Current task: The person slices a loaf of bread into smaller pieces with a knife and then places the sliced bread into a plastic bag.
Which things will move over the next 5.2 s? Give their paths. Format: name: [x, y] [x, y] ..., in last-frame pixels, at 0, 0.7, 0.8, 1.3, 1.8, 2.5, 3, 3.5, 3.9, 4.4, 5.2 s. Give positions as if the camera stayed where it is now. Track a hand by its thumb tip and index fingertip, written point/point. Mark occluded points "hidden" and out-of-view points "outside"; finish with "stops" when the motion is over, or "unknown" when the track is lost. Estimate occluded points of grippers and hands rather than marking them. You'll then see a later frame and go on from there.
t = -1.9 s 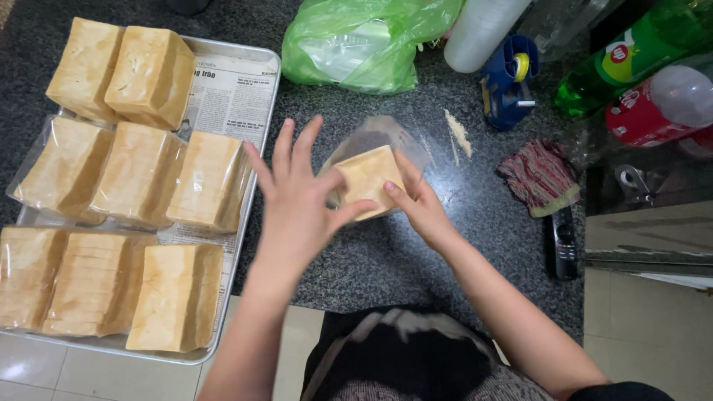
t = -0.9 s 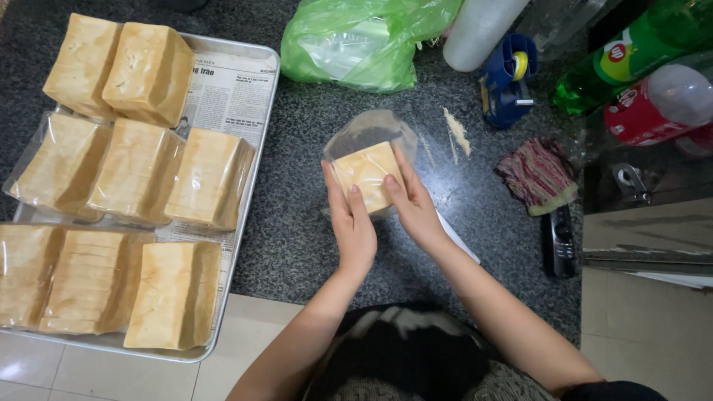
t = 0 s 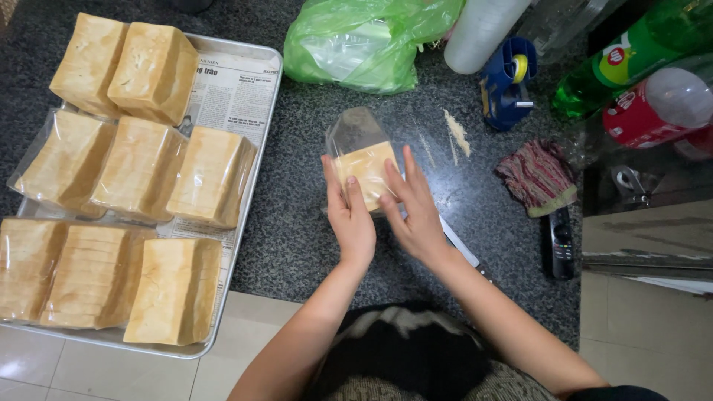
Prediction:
bread loaf in a clear plastic bag: [367, 176] [368, 176] [367, 176] [370, 181] [367, 187] [370, 184] [371, 188] [373, 189] [373, 186] [371, 181] [377, 174]
left hand: [350, 180]/[326, 158] [371, 221]/[351, 183] [375, 225]/[361, 186] [367, 232]/[372, 192] [370, 230]/[381, 195] [376, 233]/[387, 196] [373, 232]/[389, 199] [373, 232]/[388, 199] [376, 229]/[389, 194] [365, 234]/[384, 224] [371, 211]/[387, 185]
right hand: [384, 198]/[389, 161] [370, 213]/[362, 178] [373, 212]/[362, 180] [393, 151]/[399, 112] [348, 164]/[333, 156] [380, 185]/[366, 170] [359, 175]/[346, 163] [375, 167]/[360, 111] [354, 176]/[340, 165] [388, 215]/[366, 181] [536, 86]/[526, 96]

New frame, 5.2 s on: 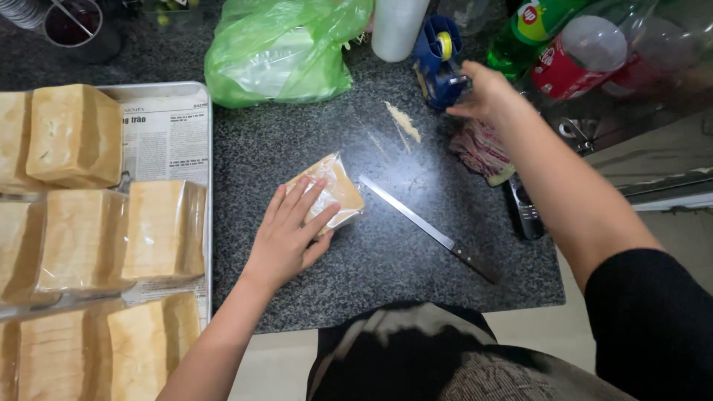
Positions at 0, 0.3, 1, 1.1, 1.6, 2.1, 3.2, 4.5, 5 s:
bread loaf in a clear plastic bag: [325, 195] [326, 194] [322, 189] [324, 188] [325, 189] [319, 197] [316, 196] [337, 210] [326, 223]
left hand: [329, 232]/[337, 204] [327, 229]/[336, 203] [325, 226]/[333, 198] [325, 224]/[333, 197] [327, 231]/[335, 203] [327, 236]/[328, 205] [338, 226]/[330, 209] [324, 269]/[260, 212] [322, 264]/[279, 210]
right hand: [466, 63]/[460, 73] [458, 63]/[456, 66] [462, 82]/[459, 88] [461, 85]/[458, 91] [449, 105]/[447, 108] [381, 197]/[406, 146] [419, 220]/[417, 213] [387, 173]/[354, 176] [345, 215]/[347, 178]

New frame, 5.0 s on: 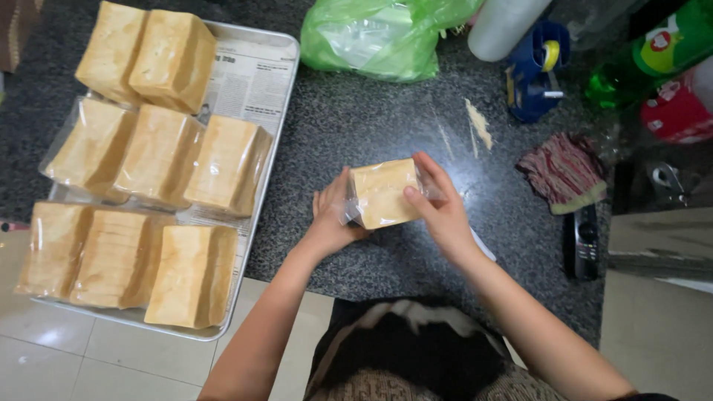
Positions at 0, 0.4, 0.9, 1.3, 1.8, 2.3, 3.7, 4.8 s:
left hand: [368, 232]/[342, 170] [353, 213]/[345, 188] [324, 198]/[334, 199] [310, 199]/[314, 195] [335, 161]/[341, 173] [397, 240]/[394, 204] [398, 230]/[394, 198] [398, 217]/[396, 190]
right hand: [409, 190]/[420, 155] [434, 199]/[434, 180] [457, 184]/[452, 189] [459, 181]/[459, 188] [445, 193]/[451, 184] [447, 213]/[425, 187] [359, 172]/[343, 166] [572, 70]/[573, 77]

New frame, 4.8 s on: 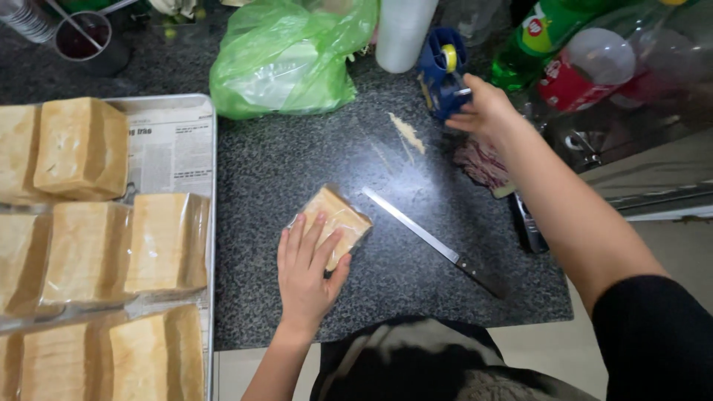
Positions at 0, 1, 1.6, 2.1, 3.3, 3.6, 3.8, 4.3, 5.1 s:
bread loaf in a clear plastic bag: [332, 227] [335, 226] [332, 229] [330, 233] [325, 235] [326, 234] [328, 236] [330, 235] [316, 229]
left hand: [347, 255]/[338, 230] [349, 254]/[340, 230] [344, 258]/[338, 235] [335, 255]/[322, 237] [334, 254]/[326, 228] [335, 257]/[337, 233] [339, 260]/[339, 239] [349, 264]/[288, 232] [346, 247]/[291, 205]
right hand: [469, 75]/[473, 79] [462, 108]/[455, 114] [437, 162]/[435, 154] [360, 235]/[363, 210] [380, 207]/[370, 226] [386, 195]/[347, 228] [386, 193]/[350, 234] [437, 177]/[423, 175] [361, 219]/[359, 206]

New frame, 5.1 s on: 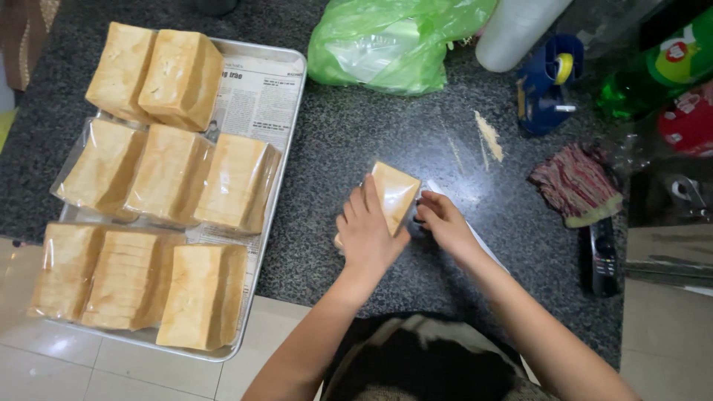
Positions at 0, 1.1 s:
bread loaf in a clear plastic bag: [381, 205] [262, 70]
left hand: [404, 230]/[364, 176] [277, 73]/[215, 16]
right hand: [422, 208]/[422, 195] [369, 214]/[352, 158]

